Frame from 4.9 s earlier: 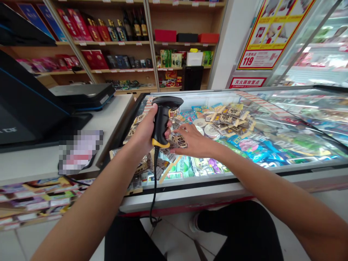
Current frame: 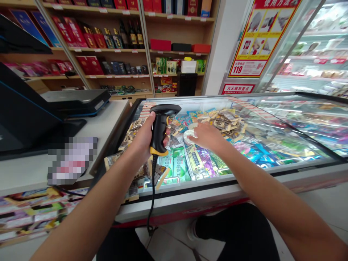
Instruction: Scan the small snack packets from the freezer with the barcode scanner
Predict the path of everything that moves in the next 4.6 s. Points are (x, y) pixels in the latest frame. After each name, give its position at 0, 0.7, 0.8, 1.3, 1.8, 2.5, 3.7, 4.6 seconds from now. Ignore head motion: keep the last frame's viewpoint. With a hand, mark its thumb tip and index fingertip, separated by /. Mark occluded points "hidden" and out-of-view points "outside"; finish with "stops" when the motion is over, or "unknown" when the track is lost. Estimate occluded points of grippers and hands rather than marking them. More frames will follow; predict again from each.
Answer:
black and yellow barcode scanner: (160, 128) (158, 126) (158, 126) (165, 132) (171, 134) (171, 132) (149, 121) (168, 136)
small brown and tan snack packet: hidden (176, 136) (180, 135) (188, 125) (195, 133) (201, 127) hidden hidden
small brown and tan snack packet: hidden hidden hidden hidden hidden hidden (174, 140) (195, 112)
left hand: (154, 109)/(169, 122) (151, 108)/(167, 121) (152, 108)/(168, 121) (167, 112)/(173, 129) (179, 123)/(180, 139) (174, 120)/(174, 143) (142, 101)/(155, 117) (169, 117)/(177, 139)
right hand: (188, 136)/(196, 137) (175, 139)/(181, 135) (177, 139)/(185, 130) (191, 117)/(191, 116) (195, 114)/(193, 116) (200, 112)/(198, 114) (171, 150)/(170, 137) (195, 112)/(194, 116)

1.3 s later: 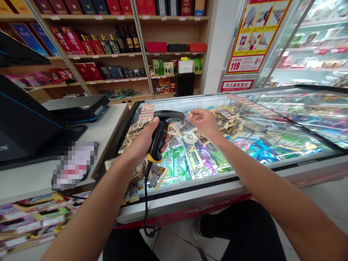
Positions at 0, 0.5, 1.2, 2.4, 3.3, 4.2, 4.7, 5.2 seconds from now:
black and yellow barcode scanner: (160, 133) (166, 136) (165, 133) (145, 123) (164, 137) (163, 136) (154, 127) (148, 123)
small brown and tan snack packet: (185, 125) (192, 132) (198, 126) hidden hidden hidden hidden hidden
small brown and tan snack packet: hidden hidden hidden (172, 141) (191, 112) (198, 111) (229, 143) hidden
left hand: (161, 114)/(169, 130) (172, 124)/(175, 140) (167, 122)/(169, 144) (136, 105)/(151, 119) (163, 118)/(173, 140) (166, 120)/(170, 142) (148, 108)/(165, 124) (139, 104)/(158, 120)
right hand: (187, 117)/(188, 116) (190, 114)/(189, 116) (196, 112)/(195, 114) (170, 151)/(168, 138) (191, 112)/(190, 116) (199, 108)/(197, 112) (226, 133)/(222, 132) (222, 155)/(219, 142)

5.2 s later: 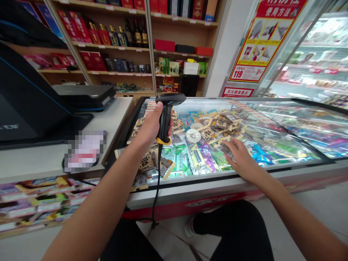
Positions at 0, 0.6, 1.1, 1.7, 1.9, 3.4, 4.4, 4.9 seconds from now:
black and yellow barcode scanner: (166, 116) (155, 115) (160, 116) (172, 124) (172, 124) (165, 118) (171, 126) (167, 123)
small brown and tan snack packet: hidden (173, 125) (183, 122) (193, 123) (193, 121) hidden hidden hidden
small brown and tan snack packet: hidden hidden hidden hidden hidden (178, 129) (190, 113) (184, 117)
left hand: (162, 97)/(173, 115) (150, 99)/(159, 114) (158, 100)/(167, 115) (178, 113)/(174, 128) (177, 112)/(175, 129) (167, 103)/(170, 122) (176, 116)/(174, 134) (166, 108)/(172, 118)
right hand: (225, 155)/(223, 143) (174, 134)/(171, 125) (191, 117)/(188, 120) (193, 112)/(191, 114) (194, 111)/(192, 113) (176, 131)/(174, 127) (196, 105)/(188, 109) (181, 123)/(180, 116)

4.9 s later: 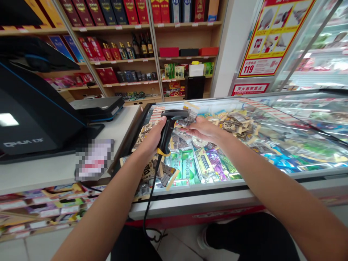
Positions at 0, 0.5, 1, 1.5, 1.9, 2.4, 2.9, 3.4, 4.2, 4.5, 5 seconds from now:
black and yellow barcode scanner: (168, 129) (167, 128) (171, 134) (169, 132) (146, 117) (152, 121) (159, 125) (166, 131) (160, 127) (160, 127) (162, 130)
small brown and tan snack packet: (186, 122) (183, 122) (194, 116) (196, 115) (208, 150) hidden hidden hidden hidden hidden hidden
small brown and tan snack packet: hidden hidden hidden hidden hidden (169, 143) (184, 129) (195, 123) hidden hidden hidden
small brown and tan snack packet: hidden hidden hidden hidden hidden hidden hidden hidden (182, 135) (180, 134) (197, 112)
left hand: (166, 115)/(173, 124) (162, 114)/(174, 123) (173, 120)/(178, 132) (168, 116)/(175, 130) (134, 96)/(157, 110) (139, 99)/(162, 112) (153, 106)/(166, 122) (165, 112)/(172, 124) (156, 109)/(166, 121) (155, 107)/(167, 120) (161, 112)/(171, 124)
right hand: (184, 128)/(182, 121) (181, 134)/(177, 124) (195, 112)/(192, 112) (197, 111)/(195, 115) (200, 137)/(198, 137) (172, 148)/(161, 145) (187, 120)/(190, 125) (197, 113)/(200, 121) (179, 141)/(178, 134) (180, 140)/(178, 135) (202, 113)/(195, 110)

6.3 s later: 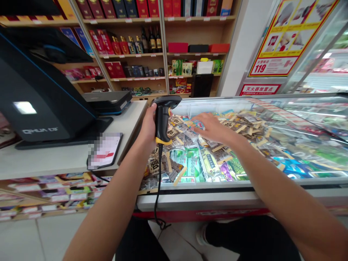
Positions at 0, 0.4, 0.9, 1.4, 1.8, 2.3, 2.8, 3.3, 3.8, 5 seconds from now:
black and yellow barcode scanner: (163, 118) (162, 119) (172, 125) (176, 127) (174, 126) (163, 119) (161, 118) (168, 122) (180, 134) (178, 132)
small brown and tan snack packet: hidden (175, 137) (210, 119) (213, 120) (212, 119) (210, 123) (221, 135) hidden hidden hidden
small brown and tan snack packet: hidden hidden hidden hidden hidden hidden (175, 134) (199, 125) (212, 116) (218, 114)
left hand: (155, 98)/(172, 111) (153, 98)/(171, 110) (170, 105)/(179, 119) (176, 109)/(190, 120) (173, 106)/(187, 119) (156, 101)/(172, 112) (154, 102)/(170, 110) (163, 104)/(177, 117) (184, 120)/(190, 136) (180, 115)/(190, 130)
right hand: (191, 129)/(190, 123) (178, 142)/(172, 142) (209, 112)/(207, 116) (203, 114)/(203, 119) (204, 115)/(202, 120) (208, 123)/(204, 123) (171, 143)/(176, 131) (202, 114)/(206, 126) (215, 106)/(217, 118) (222, 100)/(224, 114)

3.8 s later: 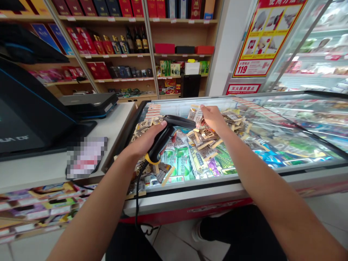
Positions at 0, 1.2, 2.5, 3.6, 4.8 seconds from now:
black and yellow barcode scanner: (165, 136) (163, 133) (142, 118) (160, 130) (149, 121)
small brown and tan snack packet: (196, 116) (202, 114) (200, 138) hidden hidden
small brown and tan snack packet: hidden hidden (155, 161) (190, 108) (201, 136)
left hand: (167, 121)/(175, 136) (162, 117)/(175, 130) (128, 99)/(151, 111) (157, 112)/(170, 126) (140, 103)/(159, 115)
right hand: (200, 106)/(202, 117) (205, 100)/(208, 114) (150, 171)/(150, 157) (193, 108)/(185, 112) (157, 177)/(151, 153)

